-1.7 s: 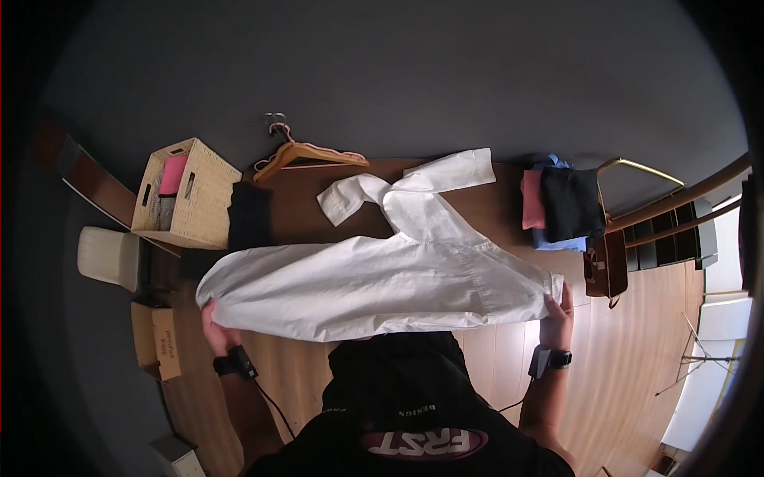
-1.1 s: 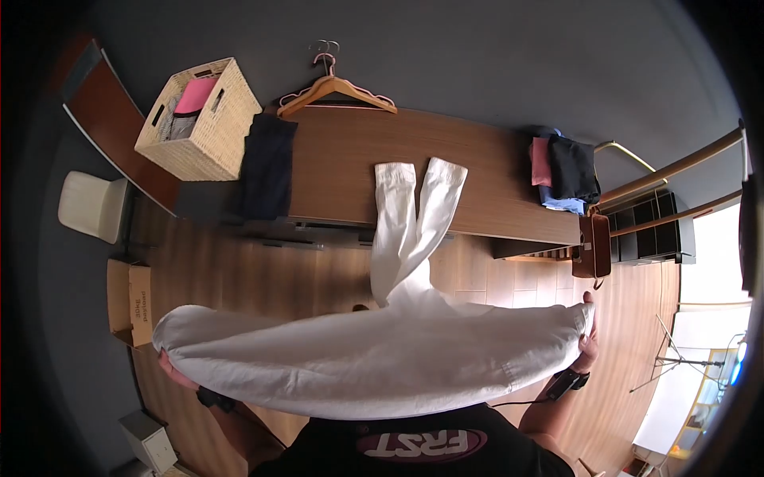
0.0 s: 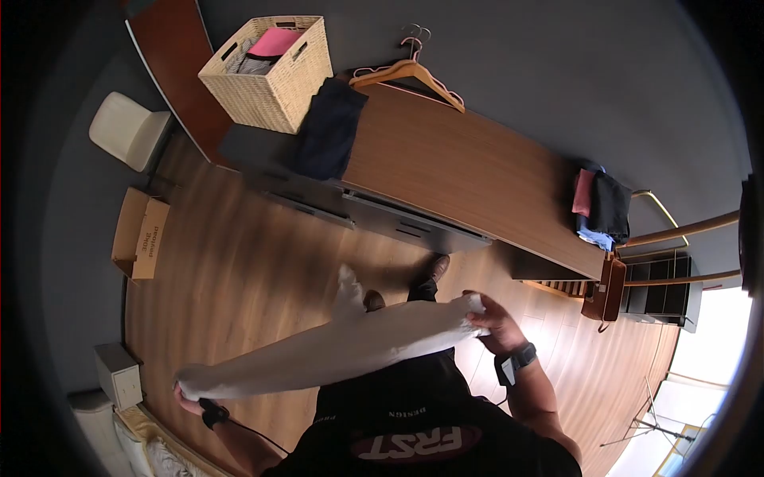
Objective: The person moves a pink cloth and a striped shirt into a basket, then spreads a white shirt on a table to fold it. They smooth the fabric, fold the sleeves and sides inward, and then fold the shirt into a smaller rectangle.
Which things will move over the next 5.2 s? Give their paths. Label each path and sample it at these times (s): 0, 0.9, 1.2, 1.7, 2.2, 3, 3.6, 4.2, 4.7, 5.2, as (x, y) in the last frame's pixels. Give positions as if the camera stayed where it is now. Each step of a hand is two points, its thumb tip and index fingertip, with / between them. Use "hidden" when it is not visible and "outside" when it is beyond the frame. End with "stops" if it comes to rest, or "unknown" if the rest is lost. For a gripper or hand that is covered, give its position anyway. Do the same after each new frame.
white long-sleeved shirt: (344, 346) (530, 200) (567, 141) (592, 82) (521, 143) (467, 177) (459, 174) (458, 167) (437, 150) (454, 150)
left hand: (176, 385)/(180, 376) (237, 105)/(243, 105) (321, 26)/(321, 29) outside (342, 84)/(344, 89) (333, 154)/(329, 156) (339, 162)/(332, 164) (351, 168)/(340, 168) (313, 125)/(308, 125) (389, 87)/(383, 76)
right hand: (472, 317)/(464, 295) (653, 237)/(648, 221) (669, 187)/(664, 178) (682, 122)/(678, 115) (609, 215)/(611, 206) (564, 243)/(564, 242) (569, 240)/(566, 244) (575, 221)/(575, 219) (555, 224)/(553, 224) (522, 222)/(519, 221)

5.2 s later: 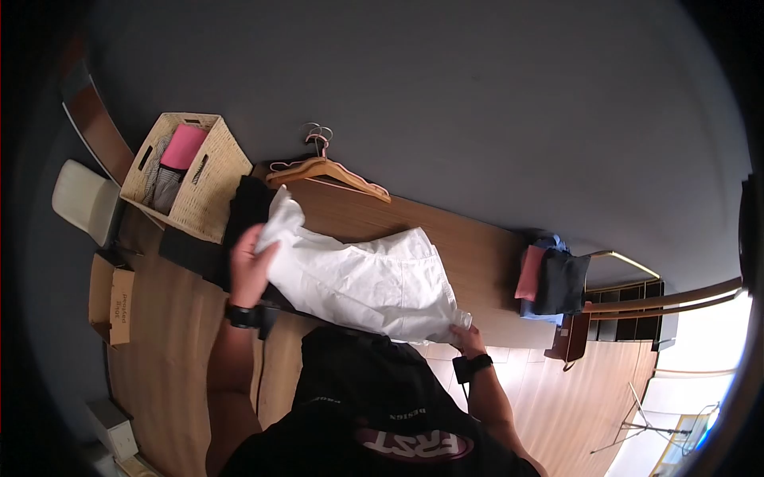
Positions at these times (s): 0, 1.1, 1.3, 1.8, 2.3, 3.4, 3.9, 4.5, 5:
white long-sleeved shirt: (364, 281) (397, 287) (400, 287) (409, 280) (406, 282) (404, 282) (403, 283) (401, 276) (399, 277)
left hand: (277, 244)/(271, 227) (346, 299)/(332, 290) (352, 292)/(341, 286) (355, 286)/(342, 287) (343, 296)/(336, 298) (342, 300)/(338, 295) (343, 302)/(338, 296) (341, 302)/(336, 298) (349, 300)/(336, 297)
right hand: (451, 326)/(451, 320) (454, 324)/(472, 322) (456, 321)/(465, 321) (454, 345)/(453, 346) (414, 351)/(420, 337) (404, 351)/(405, 337) (409, 354)/(411, 350) (442, 300)/(425, 293) (433, 318)/(443, 307)

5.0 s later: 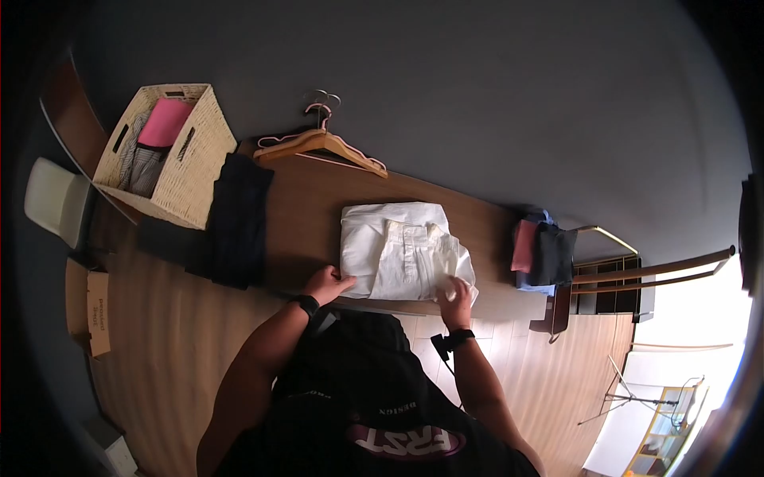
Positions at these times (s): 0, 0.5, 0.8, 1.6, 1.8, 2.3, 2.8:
white long-sleeved shirt: (403, 253) (405, 255) (401, 256) (445, 265) stops
left hand: (355, 280)/(338, 278) (354, 276)/(347, 271) (358, 273)/(355, 259) (425, 253)/(420, 239) (407, 255)/(396, 252) (452, 299)/(449, 284) (413, 270)/(394, 257)
right hand: (439, 293)/(448, 281) (424, 294)/(436, 275) (392, 302)/(395, 276) (471, 300)/(473, 292) (476, 292)/(479, 280) (466, 273)/(467, 251) (475, 276)/(479, 263)

